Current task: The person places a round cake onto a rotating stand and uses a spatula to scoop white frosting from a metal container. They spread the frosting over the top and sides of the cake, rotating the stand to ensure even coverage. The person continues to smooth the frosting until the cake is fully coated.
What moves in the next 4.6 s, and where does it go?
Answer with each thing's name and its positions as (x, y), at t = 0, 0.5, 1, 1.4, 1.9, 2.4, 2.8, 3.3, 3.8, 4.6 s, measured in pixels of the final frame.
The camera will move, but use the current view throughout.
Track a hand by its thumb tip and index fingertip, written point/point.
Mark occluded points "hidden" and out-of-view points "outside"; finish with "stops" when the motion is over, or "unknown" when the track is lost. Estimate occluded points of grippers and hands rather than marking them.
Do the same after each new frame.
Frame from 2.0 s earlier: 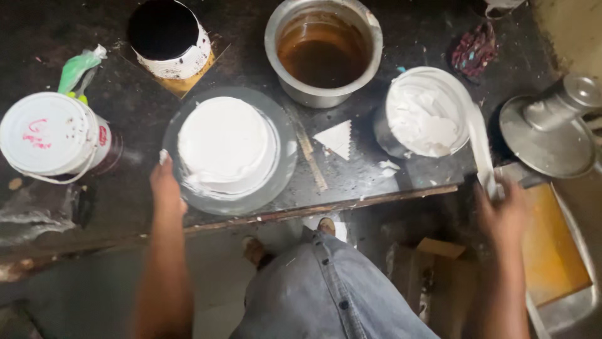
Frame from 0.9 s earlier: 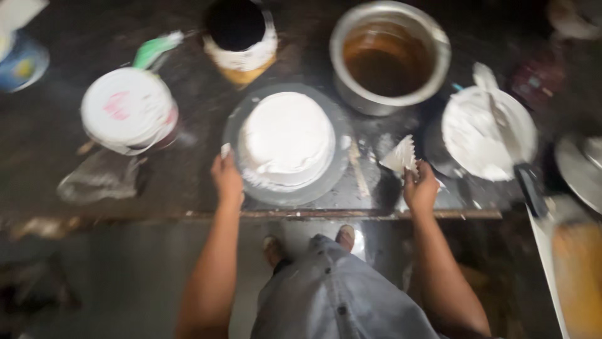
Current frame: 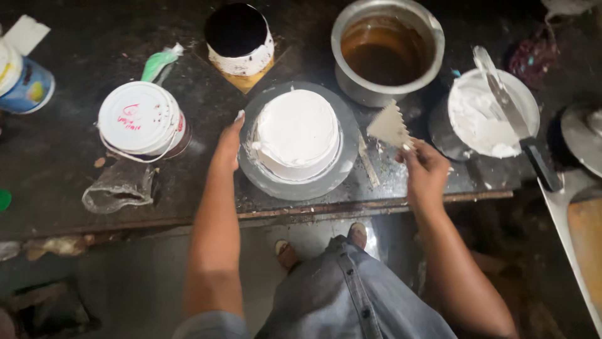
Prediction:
white frosted round cake: (297, 132) (290, 135) (292, 132) (291, 131) (285, 127) (295, 131) (292, 135) (297, 134) (294, 131) (292, 131)
white triangular serrated scraper: (389, 127) (339, 157) (339, 165) (337, 157) (442, 137) (428, 147) (356, 132) (352, 155) (369, 185) (374, 132)
left hand: (241, 118)/(251, 119) (268, 194)/(270, 191) (267, 199)/(274, 191) (292, 208)/(298, 205) (282, 186)/(294, 186) (247, 153)/(250, 147) (259, 167)/(270, 167) (233, 188)/(237, 185) (265, 189)/(277, 184) (239, 122)/(251, 124)
right hand: (406, 151)/(407, 141) (350, 185)/(347, 173) (347, 190)/(344, 176) (347, 188)/(344, 175) (452, 170)/(454, 164) (447, 168)/(450, 162) (376, 146)/(372, 140) (362, 175)/(359, 166) (400, 191)/(395, 188) (396, 147)/(395, 142)

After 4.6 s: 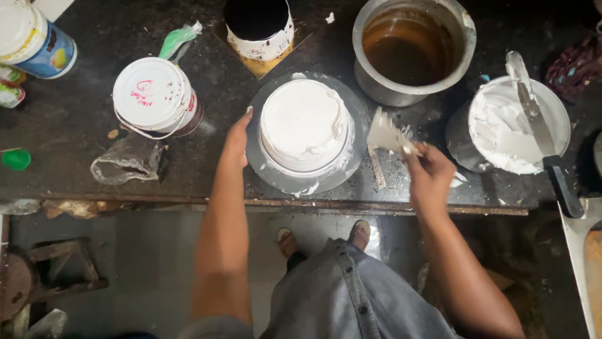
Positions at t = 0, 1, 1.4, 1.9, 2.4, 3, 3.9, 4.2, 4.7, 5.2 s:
white triangular serrated scraper: (387, 135) (343, 159) (341, 159) (342, 160) (347, 184) (446, 182) (350, 155) (343, 180) (482, 166) (370, 133)
left hand: (249, 110)/(262, 113) (320, 211)/(322, 210) (289, 196)/(300, 194) (314, 205)/(318, 203) (276, 185)/(282, 184) (251, 151)/(262, 151) (247, 172)/(248, 168) (248, 166)/(253, 166) (280, 174)/(295, 175) (245, 121)/(252, 123)
right hand: (409, 154)/(408, 148) (347, 187)/(349, 172) (347, 187)/(349, 173) (348, 187)/(349, 172) (367, 199)/(364, 189) (458, 208)/(457, 195) (360, 181)/(360, 170) (367, 195)/(363, 184) (482, 193)/(483, 181) (388, 156)/(389, 145)

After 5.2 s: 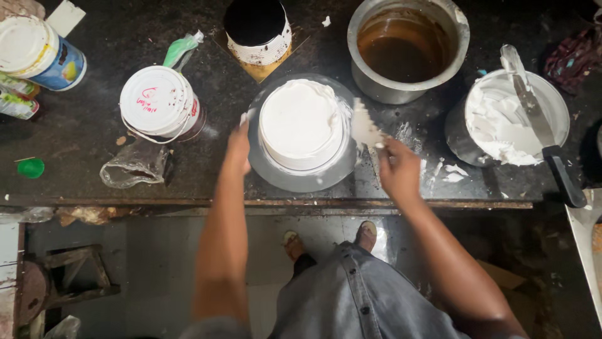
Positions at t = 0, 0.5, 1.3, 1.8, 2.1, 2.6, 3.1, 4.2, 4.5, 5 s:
white triangular serrated scraper: (365, 128) (339, 153) (334, 153) (338, 156) (341, 176) (491, 136) (394, 167) stops
long metal spatula with black handle: (541, 126) (541, 126) (541, 126) (541, 126) (541, 126) (541, 126) (541, 126) (522, 182) (487, 129) (502, 117)
left hand: (244, 124)/(251, 126) (272, 178)/(278, 181) (291, 190)/(299, 189) (278, 182)/(281, 177) (264, 176)/(273, 171) (285, 185)/(293, 188) (336, 215)/(339, 202) (449, 241)/(436, 228) (448, 204)/(433, 199) (467, 188)/(449, 186)
right hand: (383, 150)/(384, 139) (349, 185)/(347, 170) (346, 183)/(346, 167) (351, 185)/(349, 170) (362, 192)/(359, 177) (494, 170)/(492, 157) (492, 169)/(509, 154) (546, 153)/(548, 142) (495, 151)/(492, 134) (544, 164)/(516, 143)

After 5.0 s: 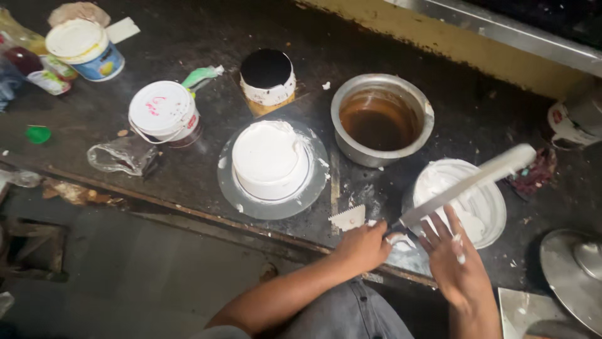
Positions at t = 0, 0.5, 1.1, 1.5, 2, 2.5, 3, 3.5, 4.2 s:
round grey cake turntable: (273, 169) (273, 169) (273, 169) (273, 169) (273, 169) (273, 169) (273, 169) (273, 157) (255, 148)
white frosted round cake: (269, 158) (269, 158) (269, 158) (269, 158) (269, 158) (269, 158) (269, 158) (273, 146) (258, 139)
long metal spatula with black handle: (451, 193) (484, 198) (404, 172) (338, 183) (299, 182) (393, 261) (372, 167) (336, 182) (400, 234)
left hand: (395, 242)/(383, 237) (430, 261)/(415, 261) (346, 241)/(340, 236) (259, 213)/(263, 214) (248, 208)/(242, 200) (300, 245)/(297, 235) (323, 220)/(330, 223) (240, 192)/(240, 187) (296, 239)/(291, 232)
right hand: (455, 232)/(443, 211) (455, 247)/(452, 241) (384, 218)/(394, 200) (318, 199)/(331, 179) (284, 187)/(288, 175) (430, 221)/(436, 210) (345, 203)/(361, 183) (316, 191)/(327, 183) (395, 207)/(408, 198)

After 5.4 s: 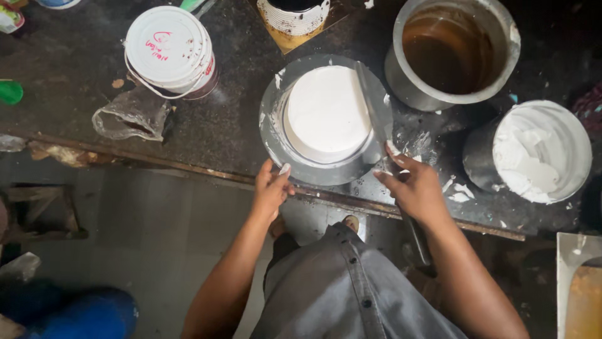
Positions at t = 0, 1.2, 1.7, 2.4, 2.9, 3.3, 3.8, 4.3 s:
long metal spatula with black handle: (388, 151) (414, 129) (388, 141) (452, 177) (457, 130) (426, 142) (384, 142) (459, 177)
left hand: (289, 169)/(283, 156) (362, 214)/(365, 202) (289, 171)/(290, 164) (395, 229)/(390, 216) (378, 210)/(371, 199) (262, 150)/(284, 148) (280, 165)/(296, 165) (390, 236)/(380, 231)
right hand: (376, 177)/(385, 153) (407, 177)/(420, 157) (386, 162)/(391, 148) (422, 150)/(425, 141) (421, 189)/(444, 154) (422, 183)/(431, 169) (384, 179)/(392, 164) (438, 171)/(442, 156)

